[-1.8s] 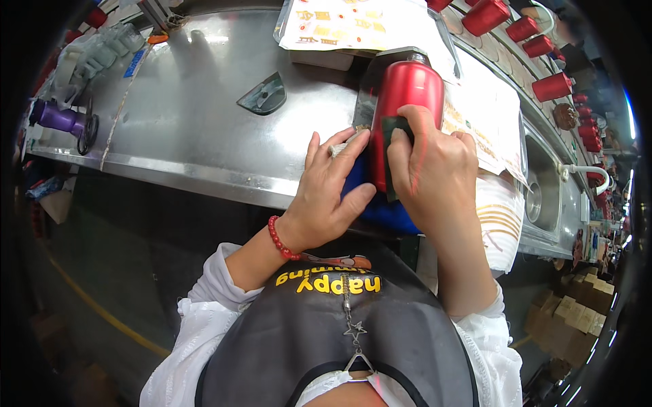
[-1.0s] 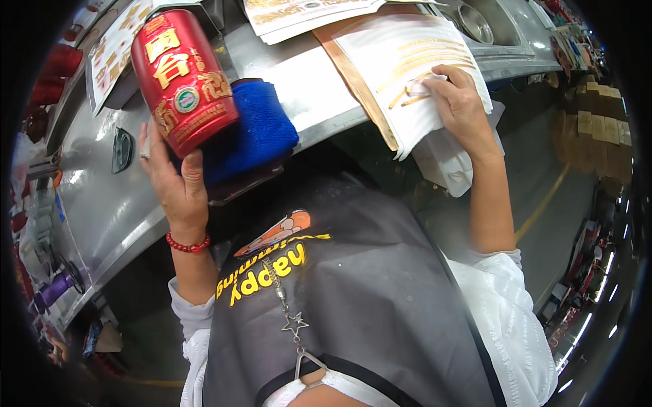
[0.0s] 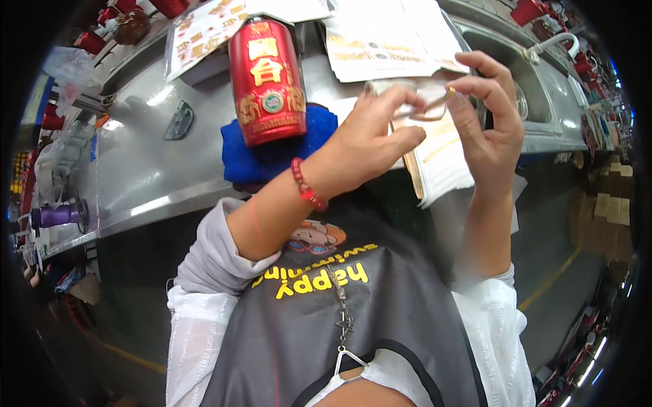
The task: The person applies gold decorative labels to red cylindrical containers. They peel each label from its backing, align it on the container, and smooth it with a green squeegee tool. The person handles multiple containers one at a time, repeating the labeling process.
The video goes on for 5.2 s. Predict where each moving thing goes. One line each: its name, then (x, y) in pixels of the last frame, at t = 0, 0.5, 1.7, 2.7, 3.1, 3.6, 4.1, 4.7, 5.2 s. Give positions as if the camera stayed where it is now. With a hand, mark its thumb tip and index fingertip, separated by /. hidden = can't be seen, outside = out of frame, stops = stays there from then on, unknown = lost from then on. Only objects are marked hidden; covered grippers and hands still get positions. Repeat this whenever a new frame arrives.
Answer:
green squeegee: hidden hidden hidden (307, 136) (335, 142) (287, 137) hidden hidden hidden
thin gold strip label: (433, 104) (395, 127) (285, 142) (274, 164) (283, 162) (273, 173) (287, 158) (290, 165) (293, 157)
left hand: (420, 133)/(422, 112) (361, 157)/(359, 157) (253, 146)/(248, 150) (248, 192)/(245, 195) (247, 190)/(246, 194) (252, 195)/(248, 194) (263, 187)/(255, 183) (263, 169)/(258, 167) (261, 158)/(262, 165)
right hand: (446, 96)/(452, 84) (446, 119)/(427, 89) (310, 134)/(321, 126) (297, 136)/(299, 112) (330, 123)/(337, 122) (284, 127)/(291, 114) (287, 190)/(277, 168) (297, 183)/(295, 162) (311, 159)/(307, 139)

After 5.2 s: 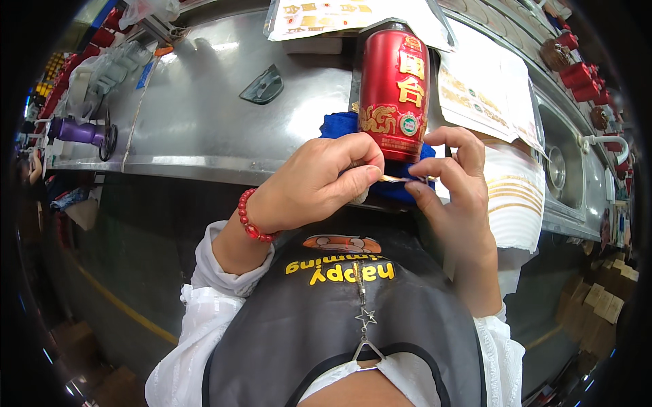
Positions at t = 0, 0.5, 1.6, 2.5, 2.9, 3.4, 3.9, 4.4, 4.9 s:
thin gold strip label: (398, 179) (397, 180) (420, 173) (394, 158) (396, 156) (398, 154) (400, 155) stops
left hand: (378, 171)/(369, 176) (386, 172)/(380, 174) (383, 164)/(396, 119) (373, 151)/(360, 153) (374, 143)/(358, 133) (366, 133)/(356, 126) (383, 140)/(355, 122) (387, 148)/(352, 119) (372, 178)/(389, 168)
right hand: (410, 186)/(418, 168) (393, 189)/(398, 178) (425, 188)/(431, 179) (411, 163)/(425, 161) (413, 159)/(428, 159) (414, 159)/(431, 161) (415, 160)/(429, 160) (414, 159)/(429, 161) (408, 163)/(426, 160)

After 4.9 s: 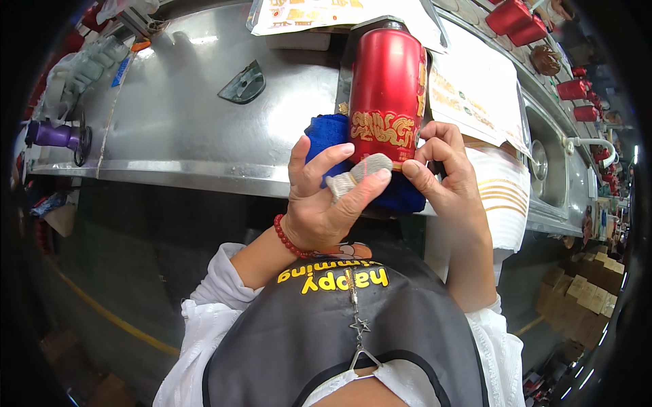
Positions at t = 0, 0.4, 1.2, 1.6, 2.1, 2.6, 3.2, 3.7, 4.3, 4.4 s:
red bottle with gold lettering: (387, 96) (385, 95) (391, 93) (381, 92) (380, 90) (376, 90) (379, 91) (374, 92) (390, 95) (390, 95)
thin gold strip label: (395, 165) (397, 165) (395, 165) (397, 166) (401, 166) (388, 163) (394, 164) (384, 163) (378, 162) (375, 162)
left hand: (361, 185)/(381, 176) (353, 178)/(381, 185) (379, 172)/(396, 162) (350, 184)/(370, 192) (354, 178)/(372, 187) (347, 177)/(364, 184) (351, 177)/(368, 186) (343, 180)/(363, 186) (363, 169)/(380, 116) (370, 164)/(377, 99)
right hand: (400, 170)/(418, 167) (421, 155)/(412, 170) (402, 176)/(414, 174) (418, 169)/(425, 177) (419, 173)/(430, 178) (410, 170)/(424, 174) (411, 169)/(425, 173) (406, 169)/(421, 169) (415, 178)/(409, 166) (404, 179)/(408, 163)

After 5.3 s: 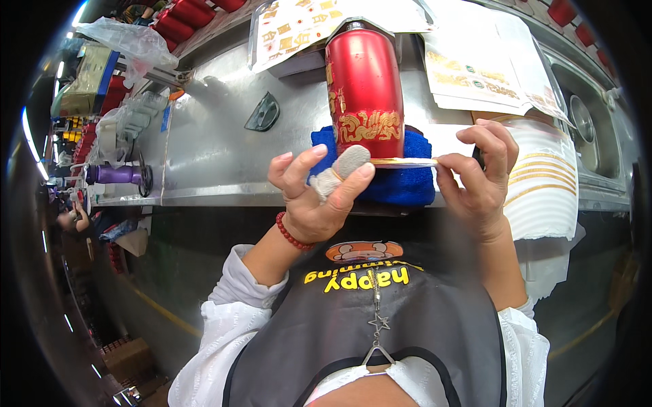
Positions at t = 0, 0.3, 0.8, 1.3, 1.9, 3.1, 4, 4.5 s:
green squeegee: (478, 157) (474, 154) (460, 161) (444, 170) hidden hidden (455, 165) hidden
thin gold strip label: (399, 161) (393, 160) (381, 160) (386, 160) (393, 159) (399, 162) (405, 162) (398, 169)
left hand: (354, 179)/(369, 169) (368, 176)/(368, 133) (367, 164)/(346, 101) (374, 168)/(361, 101) (368, 156)/(339, 92) (359, 176)/(372, 175) (364, 182)/(379, 185) (350, 181)/(366, 184)
right hand: (443, 163)/(447, 162) (445, 162)/(447, 159) (412, 168)/(413, 132) (414, 188)/(425, 169) (429, 162)/(438, 161) (431, 169)/(445, 173) (426, 170)/(437, 169) (432, 187)/(449, 186)

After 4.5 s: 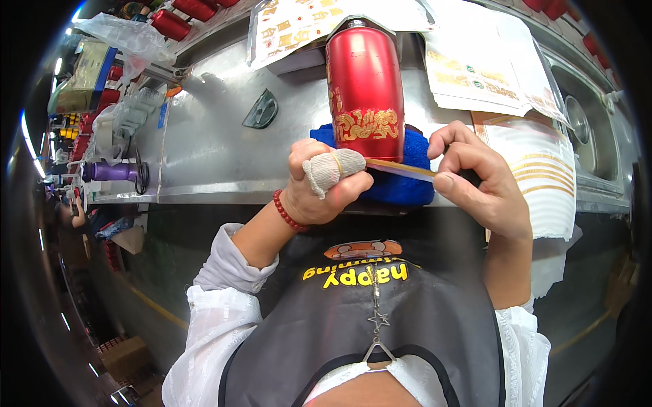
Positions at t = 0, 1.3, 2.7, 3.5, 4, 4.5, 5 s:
thin gold strip label: (398, 168) (404, 160) (399, 158) (373, 160) (368, 160) (369, 160) (381, 160)
left hand: (349, 179)/(366, 183) (368, 179)/(382, 188) (366, 183)/(383, 185) (378, 164)/(348, 100) (369, 163)/(327, 104) (377, 165)/(331, 100) (378, 158)/(325, 98)
right hand: (432, 187)/(450, 187) (418, 165)/(430, 166) (410, 164)/(426, 166) (405, 164)/(418, 168) (399, 163)/(415, 165) (404, 166)/(416, 163) (397, 171)/(411, 166)

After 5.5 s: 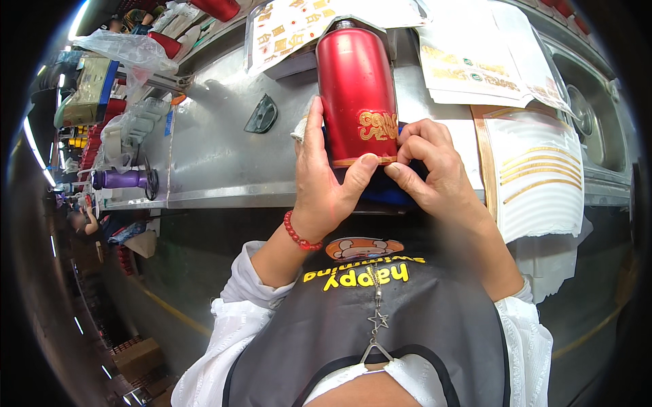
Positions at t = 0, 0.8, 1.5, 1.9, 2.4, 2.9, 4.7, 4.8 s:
thin gold strip label: (382, 160) (383, 160) (357, 161) (361, 159) (376, 161) (363, 165) (371, 164) (368, 163)
left hand: (375, 158)/(317, 102) (349, 180)/(374, 172) (361, 164)/(331, 113) (356, 165)/(321, 114) (380, 159)/(357, 94) (357, 168)/(316, 114) (367, 172)/(323, 106) (365, 172)/(320, 103)
right hand: (391, 169)/(407, 164) (400, 168)/(405, 157) (396, 148)/(400, 138) (399, 151)/(402, 141) (403, 157)/(407, 146) (561, 104)/(546, 84) (418, 74)/(412, 70) (413, 73)/(406, 73)

